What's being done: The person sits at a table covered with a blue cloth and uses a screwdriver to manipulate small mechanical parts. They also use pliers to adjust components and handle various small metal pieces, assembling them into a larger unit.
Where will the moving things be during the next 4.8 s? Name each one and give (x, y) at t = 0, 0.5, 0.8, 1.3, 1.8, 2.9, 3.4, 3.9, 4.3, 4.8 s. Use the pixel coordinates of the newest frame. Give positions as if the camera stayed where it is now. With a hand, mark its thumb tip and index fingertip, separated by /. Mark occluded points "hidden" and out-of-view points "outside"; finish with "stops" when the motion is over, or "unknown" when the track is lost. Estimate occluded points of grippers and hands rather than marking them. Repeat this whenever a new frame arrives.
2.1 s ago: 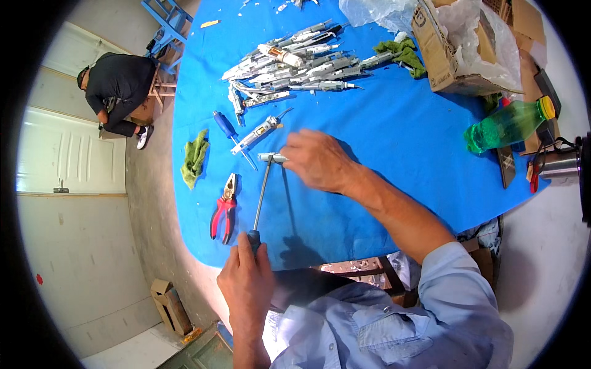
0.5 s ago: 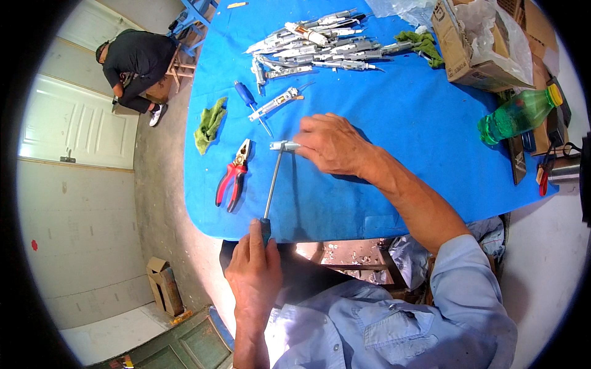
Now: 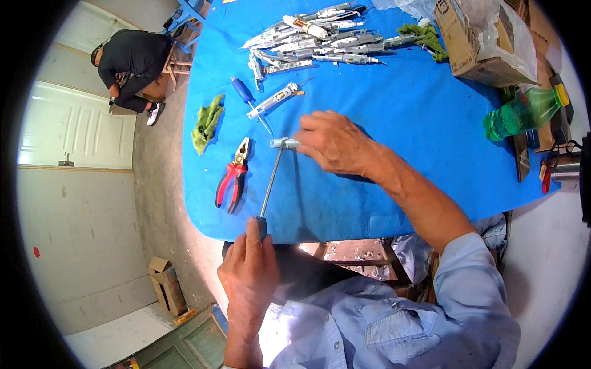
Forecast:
long screwdriver with teal handle: (262, 216) (251, 211) (254, 213) (260, 218) (265, 214) (241, 201) (245, 205) (255, 214) (257, 218) (261, 218)
left hand: (262, 239)/(252, 217) (247, 231)/(240, 217) (253, 233)/(242, 218) (260, 241)/(249, 222) (267, 241)/(259, 217) (232, 214)/(232, 205) (237, 217)/(242, 210) (254, 232)/(246, 220) (257, 239)/(244, 223) (260, 241)/(250, 223)
right hand: (301, 150)/(307, 147) (301, 150)/(307, 147) (301, 149)/(308, 147) (301, 147)/(303, 143) (298, 149)/(304, 146) (298, 147)/(303, 144) (298, 145)/(304, 144) (302, 145)/(301, 136) stops

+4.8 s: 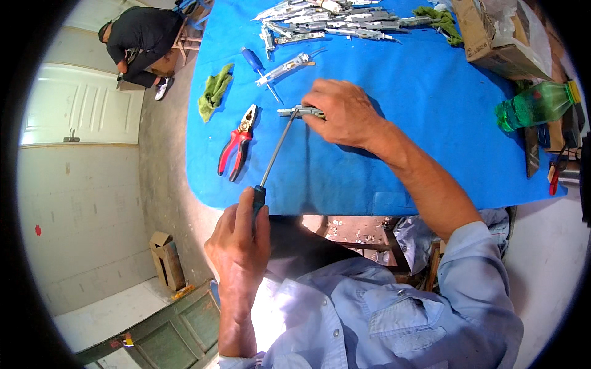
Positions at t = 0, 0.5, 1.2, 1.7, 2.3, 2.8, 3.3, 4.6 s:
long screwdriver with teal handle: (261, 186) (256, 179) (256, 172) (247, 171) (266, 228) (289, 268) stops
small gray metal motor assembly: (303, 112) (302, 112) (301, 109) (301, 110) (297, 148) (330, 202) (344, 210) (343, 213)
left hand: (259, 211)/(250, 191) (252, 208)/(247, 182) (247, 202)/(249, 174) (239, 198)/(236, 173) (270, 252)/(255, 233) (289, 285)/(278, 271) (287, 285)/(279, 274) (281, 282)/(277, 273)
right hand: (306, 118)/(309, 110) (306, 117)/(309, 111) (305, 117)/(308, 112) (306, 117)/(309, 111) (303, 151)/(302, 142) (334, 212)/(335, 201) (340, 221)/(345, 204) (344, 215)/(335, 228)

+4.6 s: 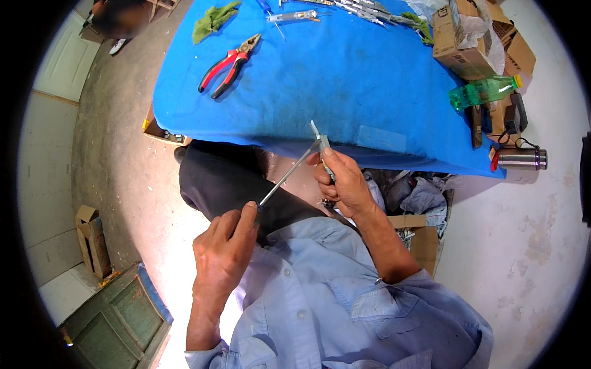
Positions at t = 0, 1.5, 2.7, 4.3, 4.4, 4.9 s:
long screwdriver with teal handle: (261, 204) (258, 192) (258, 193) (238, 179) (238, 162) (260, 81)
small gray metal motor assembly: (324, 148) (323, 137) (327, 145) (333, 152) (336, 146) (341, 95)
left hand: (251, 226)/(254, 206) (243, 214)/(252, 188) (238, 214)/(253, 188) (242, 200)/(235, 179) (243, 182)/(234, 160) (259, 102)/(252, 78)
right hand: (327, 147)/(312, 165) (325, 140)/(321, 162) (335, 137)/(320, 161) (343, 147)/(331, 151) (345, 142)/(334, 146) (343, 104)/(341, 92)

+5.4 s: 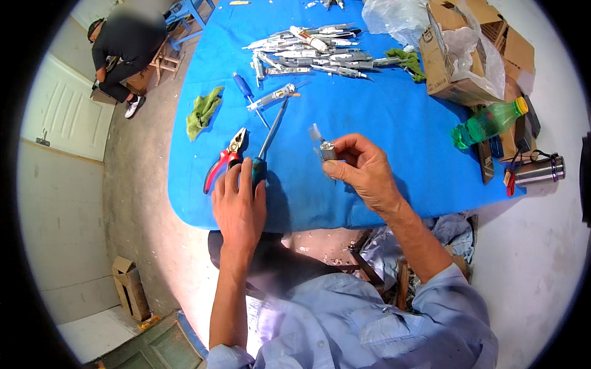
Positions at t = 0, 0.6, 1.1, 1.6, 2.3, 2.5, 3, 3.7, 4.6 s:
small gray metal motor assembly: (327, 151) (304, 139) (309, 128) (311, 139) (310, 129) (312, 127) (313, 125) (314, 123) (323, 117)
translucent gray plastic frame: hidden (292, 127) (308, 128) (312, 141) (302, 148) (299, 153) (296, 160) (298, 172) (296, 178)
white plastic shaft housing: hidden hidden (321, 150) (325, 160) (317, 149) (318, 148) (318, 146) (321, 145) (325, 138)
left hand: (259, 182)/(248, 159) (302, 141)/(302, 137) (303, 129)/(307, 133) (304, 141)/(305, 139) (283, 146)/(293, 146) (279, 150)/(290, 149) (281, 161)/(289, 156) (285, 172)/(288, 169) (284, 171)/(288, 164)
right hand: (326, 167)/(330, 151) (310, 149)/(307, 139) (315, 135)/(306, 131) (313, 147)/(309, 143) (319, 125)/(300, 133) (320, 124)/(300, 132) (320, 122)/(303, 132) (320, 120)/(306, 131) (322, 114)/(313, 121)

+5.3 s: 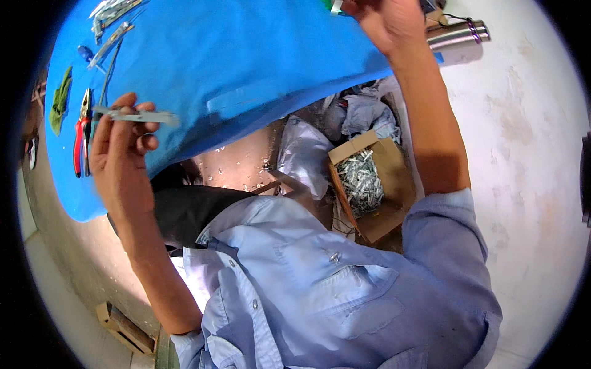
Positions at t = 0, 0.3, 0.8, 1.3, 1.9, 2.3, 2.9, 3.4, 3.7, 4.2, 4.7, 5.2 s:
small gray metal motor assembly: (337, 5) (452, 32) (265, 132) (223, 176) (205, 201) (198, 213) (199, 214) (188, 205) (185, 200) (180, 195) stops
translucent gray plastic frame: (139, 116) (365, 175) hidden hidden hidden hidden hidden hidden hidden hidden hidden hidden
white plastic shaft housing: (348, 26) (436, 51) (250, 155) (210, 194) (193, 211) (192, 219) (191, 222) (182, 212) (178, 207) (174, 203) (170, 202) (168, 202)
left hand: (126, 108)/(138, 91) (315, 165)/(313, 150) (241, 192)/(222, 167) (212, 207)/(200, 196) (197, 218)/(179, 210) (198, 224)/(181, 212) (197, 225)/(183, 220) (190, 216)/(182, 220) (183, 211)/(178, 212) (179, 205)/(176, 206) (176, 205)/(173, 203) (174, 205)/(172, 202)
right hand: outside (461, 35)/(442, 24) (264, 135)/(260, 131) (224, 182)/(216, 169) (210, 207)/(197, 194) (204, 216)/(184, 207) (207, 222)/(190, 207) (198, 213)/(180, 201) (193, 208)/(177, 196) (188, 203)/(173, 191) (183, 201)/(171, 188) (181, 201)/(170, 189)

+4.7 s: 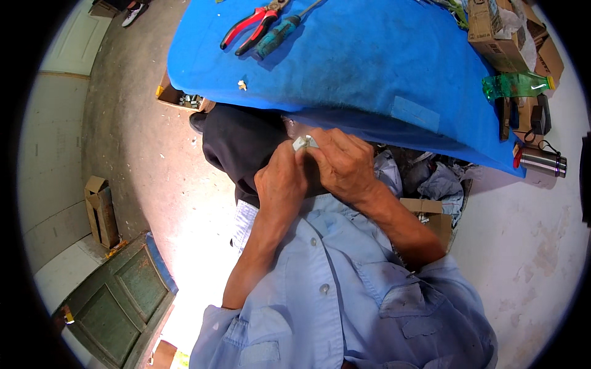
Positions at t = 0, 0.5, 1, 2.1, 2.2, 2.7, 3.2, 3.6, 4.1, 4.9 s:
small gray metal motor assembly: (311, 141) (310, 141) (316, 162) (303, 165) (303, 165) (297, 161) (290, 159) (289, 153) (296, 156) (300, 166)
white plastic shaft housing: (298, 143) (296, 142) (304, 162) (291, 166) (291, 166) (285, 161) (277, 160) (275, 159) (268, 163) (268, 159)
left hand: (300, 150)/(298, 146) (297, 148)/(297, 144) (302, 169)/(297, 162) (293, 175)/(286, 165) (293, 174)/(285, 164) (285, 170)/(280, 157) (282, 168)/(276, 156) (280, 165)/(274, 155) (278, 165)/(273, 157) (280, 159)/(272, 155)
right hand: (314, 151)/(314, 133) (310, 150)/(312, 132) (320, 166)/(319, 170) (299, 174)/(306, 184) (299, 173)/(305, 182) (291, 168)/(296, 172) (282, 165)/(292, 167) (284, 159)/(289, 155) (288, 161)/(292, 148) (293, 174)/(294, 158)

